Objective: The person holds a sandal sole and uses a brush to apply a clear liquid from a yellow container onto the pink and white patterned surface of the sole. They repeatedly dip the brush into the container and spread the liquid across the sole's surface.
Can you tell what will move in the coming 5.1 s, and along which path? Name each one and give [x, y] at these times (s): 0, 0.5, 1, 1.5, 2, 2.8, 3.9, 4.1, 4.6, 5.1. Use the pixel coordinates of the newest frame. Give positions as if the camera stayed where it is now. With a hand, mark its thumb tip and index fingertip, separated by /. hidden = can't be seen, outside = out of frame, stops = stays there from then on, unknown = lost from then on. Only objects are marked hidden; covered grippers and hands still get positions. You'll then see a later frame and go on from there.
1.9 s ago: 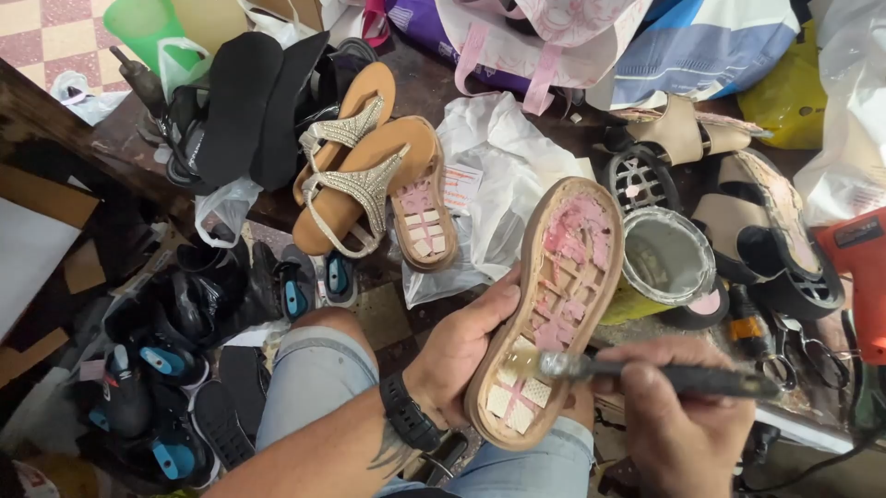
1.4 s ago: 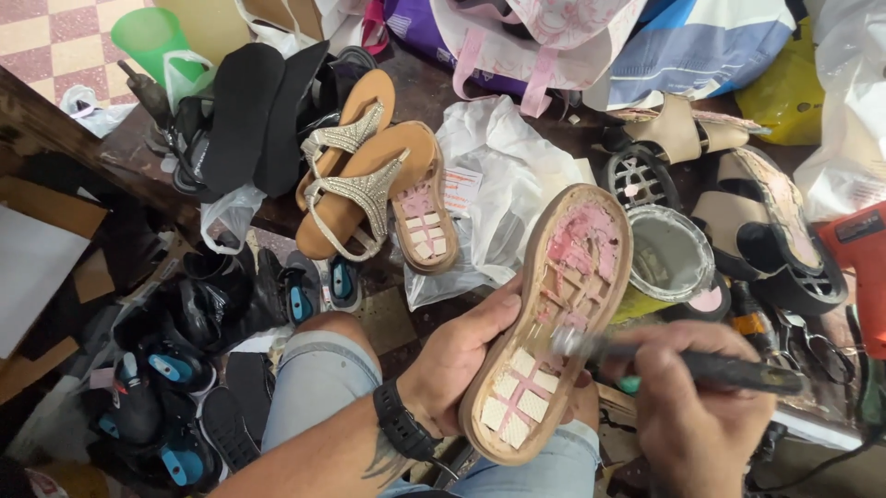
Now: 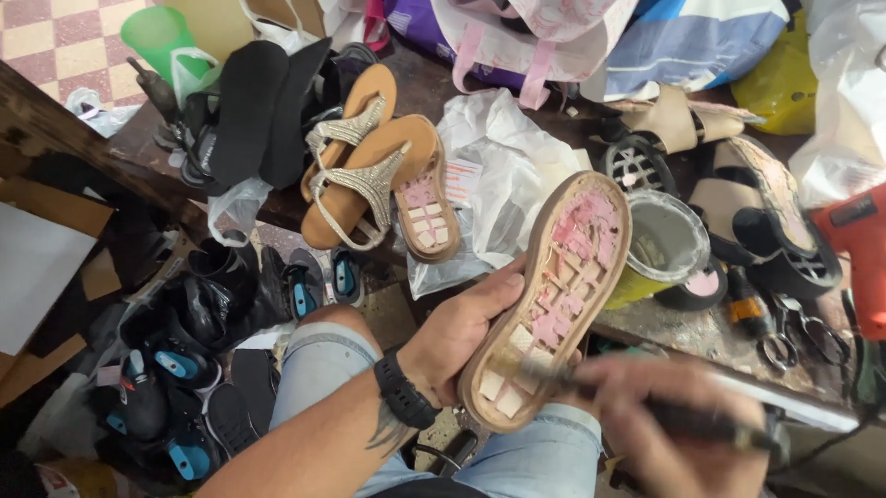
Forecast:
tan sandal sole with pink and white grid: [551, 300] [536, 319] [506, 308] [505, 298] [524, 276] [543, 257] [540, 272] [541, 275] [533, 278] [509, 283]
black-handled brush: [640, 405] [624, 430] [775, 278] [673, 225] [738, 238] [672, 329] [605, 354] [610, 344] [595, 317] [587, 378]
left hand: [523, 280]/[559, 255] [510, 305]/[542, 269] [478, 309]/[518, 285] [465, 299]/[502, 286] [476, 278]/[507, 262] [497, 256]/[536, 238] [494, 271]/[529, 256] [494, 275]/[531, 261] [485, 280]/[525, 262] [466, 286]/[507, 275]
right hand: [607, 399]/[599, 392] [590, 428]/[583, 418] [787, 301]/[783, 270] [657, 240]/[649, 223] [784, 242]/[772, 249] [666, 325]/[674, 317] [576, 348]/[604, 334] [575, 353]/[607, 310] [555, 331]/[566, 312] [545, 378]/[555, 364]

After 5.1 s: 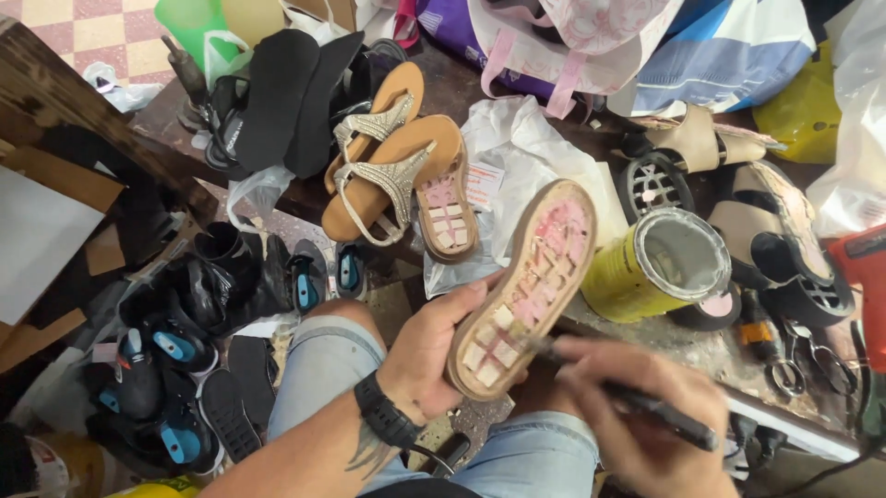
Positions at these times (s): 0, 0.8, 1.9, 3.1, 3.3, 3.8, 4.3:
tan sandal sole with pink and white grid: [527, 288] [489, 327] [552, 325] [564, 343] [564, 348] [563, 359] [564, 362]
black-handled brush: [609, 386] [681, 243] [744, 249] [692, 344] [714, 342] [738, 339] [772, 349]
left hand: [485, 287]/[525, 279] [511, 293]/[522, 259] [516, 287]/[545, 245] [518, 312]/[557, 255] [520, 312]/[564, 260] [517, 329]/[562, 277] [514, 336]/[553, 288]
right hand: [566, 384]/[577, 370] [672, 253]/[661, 239] [785, 277]/[785, 271] [676, 340]/[674, 328] [694, 330]/[697, 323] [704, 321]/[715, 320] [739, 329]/[744, 324]

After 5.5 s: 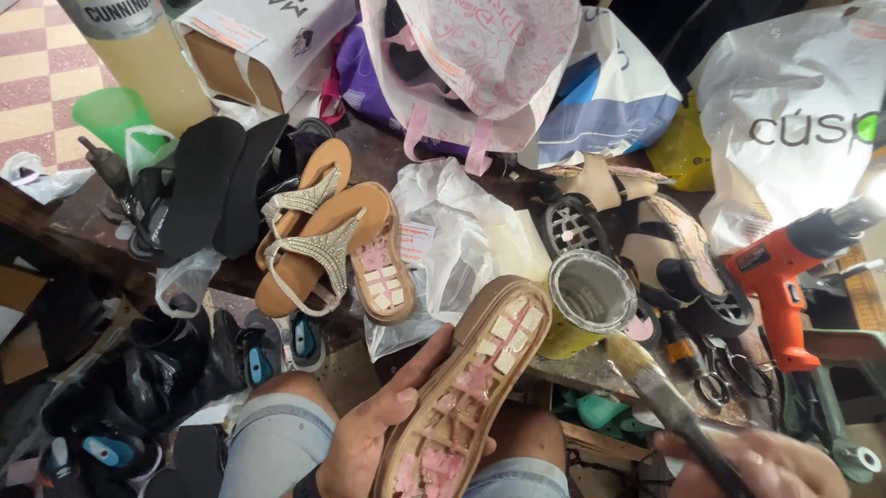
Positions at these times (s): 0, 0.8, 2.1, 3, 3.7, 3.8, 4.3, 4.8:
tan sandal sole with pink and white grid: [462, 398] [458, 422] [451, 360] [489, 342] [492, 355] [488, 358] [485, 368] [490, 386]
black-handled brush: [678, 418] [552, 338] [666, 286] [689, 291] [566, 382] [591, 372] [597, 378] [633, 351]
left hand: [413, 385]/[447, 332] [413, 414]/[449, 358] [400, 346]/[444, 321] [432, 314]/[486, 291] [437, 329]/[493, 303] [436, 330]/[491, 300] [436, 341]/[493, 305] [435, 356]/[503, 326]
right hand: [694, 455]/[674, 440] [511, 396]/[528, 343] [705, 282]/[686, 275] [721, 296]/[714, 308] [550, 375]/[548, 363] [572, 356]/[572, 352] [574, 362]/[582, 359] [613, 336]/[623, 331]

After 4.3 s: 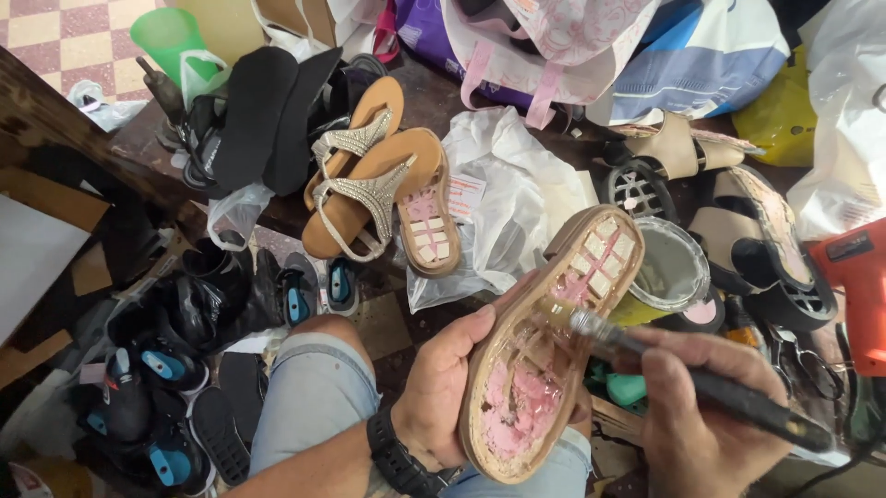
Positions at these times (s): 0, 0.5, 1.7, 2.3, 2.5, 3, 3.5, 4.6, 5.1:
tan sandal sole with pink and white grid: [550, 343] [554, 363] [502, 333] [493, 378] [494, 368] [521, 306] [542, 292] [551, 303] [553, 315]
black-handled brush: [681, 371] [727, 346] [683, 404] [690, 249] [753, 264] [736, 251] [755, 242] [601, 389] [619, 362]
left hand: [499, 309]/[563, 277] [497, 325]/[573, 301] [459, 310]/[514, 296] [433, 355]/[496, 371] [435, 341]/[499, 358] [450, 283]/[512, 276] [473, 270]/[543, 266] [468, 277]/[545, 277] [477, 285]/[550, 284]
right hand: [656, 350]/[663, 348] [707, 328]/[716, 322] [671, 418]/[656, 398] [670, 263]/[663, 254] [791, 265]/[782, 253] [793, 266]/[781, 263] [783, 268]/[790, 279] [577, 385]/[585, 370] [585, 352]/[607, 340]

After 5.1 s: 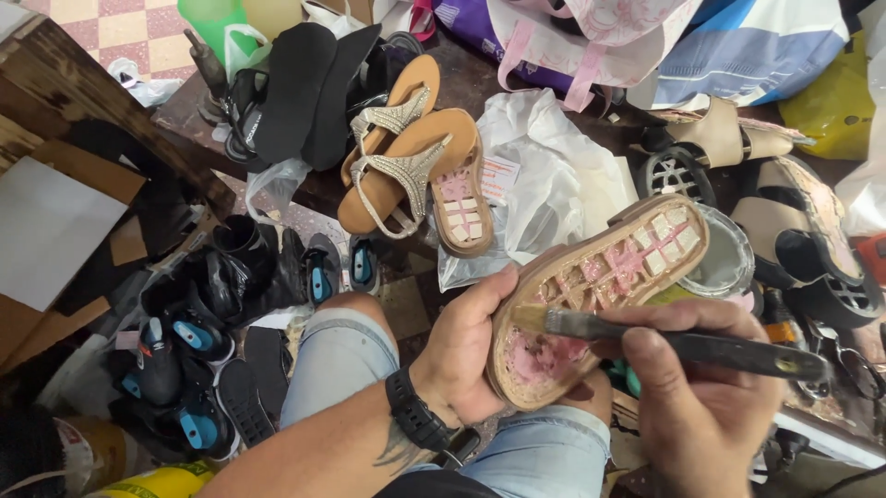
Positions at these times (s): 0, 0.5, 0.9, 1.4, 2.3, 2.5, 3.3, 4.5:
tan sandal sole with pink and white grid: [597, 296] [589, 302] [587, 297] [587, 300] [560, 299] [550, 299] [516, 274] [553, 353]
black-handled brush: [669, 343] [692, 351] [644, 384] [658, 374] [677, 353] [674, 328] [700, 243] [863, 300]
left hand: [520, 263]/[594, 266] [517, 267]/[580, 265] [511, 261]/[588, 282] [512, 265]/[577, 274] [486, 264]/[555, 277] [475, 270]/[548, 274] [501, 344]/[490, 214] [504, 252]/[620, 296]
right hand: [634, 332]/[656, 321] [645, 355]/[675, 335] [597, 382]/[638, 372] [611, 406]/[631, 316] [624, 327]/[633, 349] [630, 304]/[642, 308] [685, 256]/[678, 245] [860, 319]/outside

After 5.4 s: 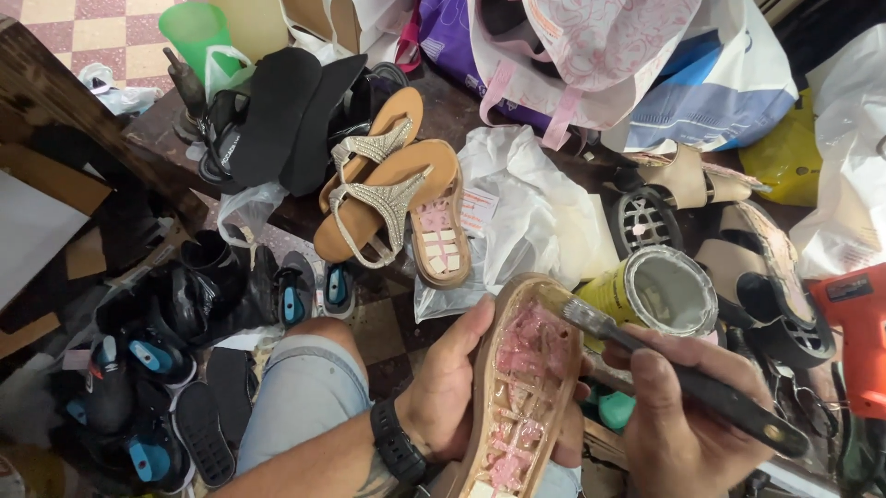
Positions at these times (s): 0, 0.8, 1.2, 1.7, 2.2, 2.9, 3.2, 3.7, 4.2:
tan sandal sole with pink and white grid: [523, 408] [509, 402] [501, 403] [484, 391] [479, 381] [464, 373] [485, 364] [513, 361] [517, 371]
black-handled brush: [669, 371] [660, 396] [643, 440] [577, 442] [660, 362] [733, 291] [743, 292] [783, 316] [662, 416]
left hand: [482, 299]/[579, 366] [485, 294]/[574, 339] [476, 294]/[571, 343] [460, 282]/[544, 311] [457, 270]/[538, 295] [432, 315]/[512, 334] [451, 323]/[524, 351] [480, 309]/[556, 335] [491, 323]/[559, 353]
right hand: [646, 353]/[660, 345] [627, 383]/[640, 371] [599, 430]/[600, 410] [552, 472]/[550, 455] [646, 460]/[604, 448] [735, 285]/[724, 285] [792, 308]/[780, 308] [794, 329]/[805, 320] [609, 393]/[611, 385]

